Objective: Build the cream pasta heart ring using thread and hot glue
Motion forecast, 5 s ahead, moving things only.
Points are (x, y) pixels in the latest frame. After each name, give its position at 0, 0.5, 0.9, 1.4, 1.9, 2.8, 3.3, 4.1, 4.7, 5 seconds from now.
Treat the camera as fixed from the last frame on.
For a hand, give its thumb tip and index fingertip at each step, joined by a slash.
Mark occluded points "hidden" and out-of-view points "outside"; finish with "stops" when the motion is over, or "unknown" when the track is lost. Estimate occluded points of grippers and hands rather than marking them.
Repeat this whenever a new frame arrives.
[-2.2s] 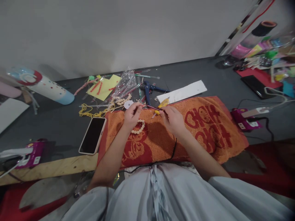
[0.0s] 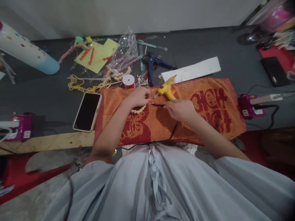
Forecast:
dark slim craft knife: (159, 105) (161, 106) (170, 91) (162, 79) (166, 76) (149, 108) (133, 126) (130, 129) stops
short piece of thin thread: (150, 100) (150, 100) (151, 92) (151, 89) (154, 91) (116, 127) (120, 134) hidden hidden hidden
left hand: (149, 100)/(146, 102) (149, 100)/(146, 101) (150, 93)/(149, 94) (149, 89)/(149, 90) (151, 91)/(151, 92) (117, 127)/(118, 128) (120, 135)/(120, 135) (102, 142)/(114, 146) (109, 142)/(116, 145) (118, 132)/(121, 137)
right hand: (165, 106)/(169, 108) (167, 107)/(170, 109) (174, 95)/(173, 98) (153, 93)/(158, 85) (159, 90)/(162, 85) (152, 113)/(154, 117) (139, 130)/(141, 128) (134, 133)/(137, 130) stops

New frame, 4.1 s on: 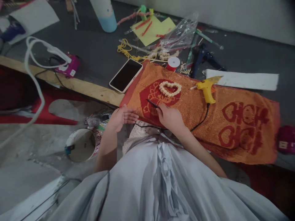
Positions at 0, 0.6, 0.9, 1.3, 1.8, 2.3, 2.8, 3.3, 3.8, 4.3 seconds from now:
dark slim craft knife: (154, 105) (154, 105) (154, 105) (153, 105) (151, 105) (151, 103) (152, 103) (146, 108) (141, 117) (140, 118)
short piece of thin thread: hidden hidden hidden (143, 100) (142, 97) (136, 97) (131, 100) (132, 108) (130, 118) (130, 119)
left hand: (129, 102)/(136, 112) (134, 106)/(137, 112) (145, 101)/(145, 108) (144, 100)/(143, 106) (144, 95)/(144, 100) (137, 97)/(137, 102) (133, 100)/(132, 104) (134, 107)/(133, 113) (130, 118)/(132, 119) (129, 118)/(131, 120)
right hand: (158, 110)/(160, 109) (158, 110)/(160, 110) (158, 110)/(160, 110) (158, 110)/(159, 110) (156, 110)/(158, 112) (156, 107)/(156, 109) (157, 108)/(158, 110) (151, 113)/(152, 113) (146, 123)/(149, 122) (145, 123)/(147, 123)

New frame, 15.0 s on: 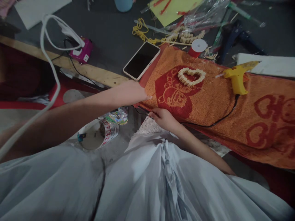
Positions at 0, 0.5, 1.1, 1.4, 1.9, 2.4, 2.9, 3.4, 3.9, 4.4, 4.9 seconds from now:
dark slim craft knife: (146, 110) (145, 109) (144, 119) (145, 114) (163, 106) (192, 88) (218, 76) (236, 41) (212, 36) (229, 26) (229, 26)
short piece of thin thread: hidden hidden hidden hidden hidden hidden hidden outside (198, 24) (206, 25) (223, 39)
left hand: (141, 96)/(144, 100) (139, 96)/(143, 99) (139, 95)/(144, 99) (138, 96)/(145, 97) (146, 87)/(153, 84) (162, 83)/(156, 84) (165, 53)/(160, 56) outside (199, 22)/(200, 26) (206, 23)/(206, 28) (219, 43)/(221, 39)
right hand: (150, 113)/(149, 118) (149, 115)/(149, 115) (148, 123)/(149, 124) (152, 119)/(153, 120) (167, 112)/(167, 117) (193, 98)/(189, 102) (210, 86)/(205, 90) (233, 61)/(226, 65) (215, 49)/(209, 51) (209, 45)/(202, 48) (230, 36)/(221, 43)

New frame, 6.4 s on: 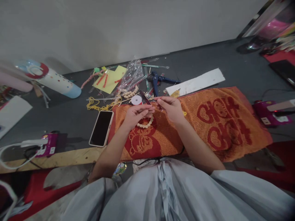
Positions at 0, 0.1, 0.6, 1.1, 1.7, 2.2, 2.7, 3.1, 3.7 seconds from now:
short piece of thin thread: (153, 103) (152, 104) (149, 110) (148, 113) (145, 105) (148, 103) (148, 104) stops
left hand: (150, 111)/(151, 107) (149, 109)/(150, 107) (148, 109)/(149, 108) (150, 109)/(148, 110) (142, 103)/(140, 104) (143, 104)/(142, 103) (145, 105)/(143, 98) stops
right hand: (157, 99)/(155, 99) (155, 101)/(152, 102) (147, 114)/(151, 119) (146, 117)/(151, 121) (153, 104)/(149, 108) (156, 103)/(155, 101) (154, 105)/(153, 103) (151, 106)/(152, 106) (148, 108)/(150, 108)

